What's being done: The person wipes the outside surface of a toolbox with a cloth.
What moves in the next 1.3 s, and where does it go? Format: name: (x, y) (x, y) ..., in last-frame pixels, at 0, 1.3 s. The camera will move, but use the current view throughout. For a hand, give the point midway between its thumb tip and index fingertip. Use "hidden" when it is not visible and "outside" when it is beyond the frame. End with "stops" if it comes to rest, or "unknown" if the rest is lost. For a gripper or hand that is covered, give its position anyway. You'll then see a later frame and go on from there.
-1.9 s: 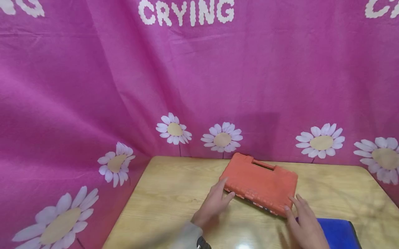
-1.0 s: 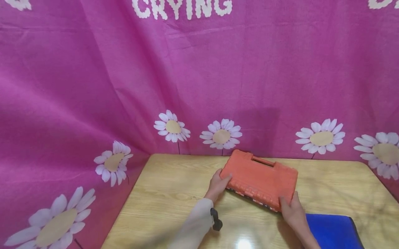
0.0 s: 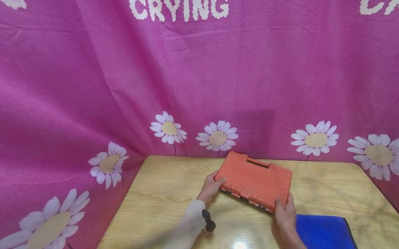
left hand: (224, 171) (217, 176)

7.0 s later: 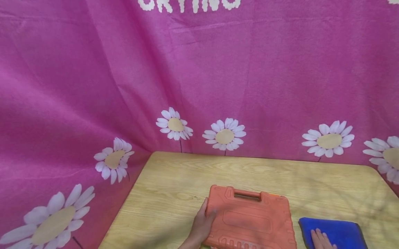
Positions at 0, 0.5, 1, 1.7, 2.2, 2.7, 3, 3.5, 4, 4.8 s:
blue cloth with black trim: hidden hidden (320, 215) (289, 203) (277, 196) (261, 199) (250, 198) (235, 198) stops

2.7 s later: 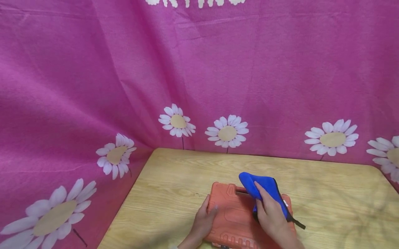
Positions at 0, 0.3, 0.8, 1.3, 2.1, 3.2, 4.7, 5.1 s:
blue cloth with black trim: (264, 196) (253, 195) (237, 194) (234, 196) (235, 196) (266, 202) (285, 209) (281, 208)
right hand: (256, 186) (245, 187) (224, 191) (217, 198) (217, 199) (246, 201) (264, 207) (260, 207)

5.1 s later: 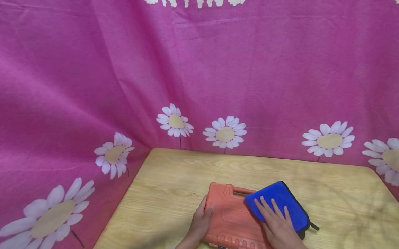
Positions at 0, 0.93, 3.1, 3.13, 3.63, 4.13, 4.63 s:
blue cloth with black trim: (277, 209) (248, 204) (225, 215) (225, 215) (227, 216) (229, 217) (235, 218)
right hand: (257, 207) (231, 206) (207, 217) (207, 218) (205, 225) (207, 227) (212, 230)

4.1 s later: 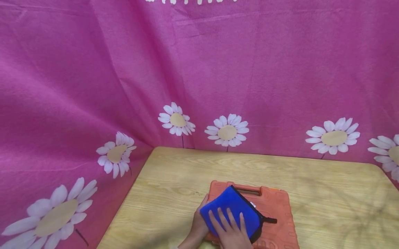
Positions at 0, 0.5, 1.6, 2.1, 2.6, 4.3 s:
blue cloth with black trim: (232, 215) (238, 216) (259, 221) (268, 223) (279, 225) hidden
right hand: (210, 225) (215, 229) (232, 232) (241, 232) (251, 234) unknown

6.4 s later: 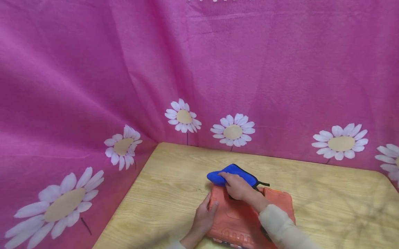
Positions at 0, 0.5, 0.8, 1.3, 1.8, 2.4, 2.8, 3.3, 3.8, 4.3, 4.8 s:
blue cloth with black trim: (233, 179) (233, 179) (234, 179) (241, 180) (251, 180) (261, 182) (260, 182) (268, 183) (279, 185) (289, 189) (294, 194)
right hand: (223, 176) (223, 177) (225, 176) (232, 176) (241, 179) (250, 178) (257, 176) (267, 177) (280, 179) (289, 182) (292, 188)

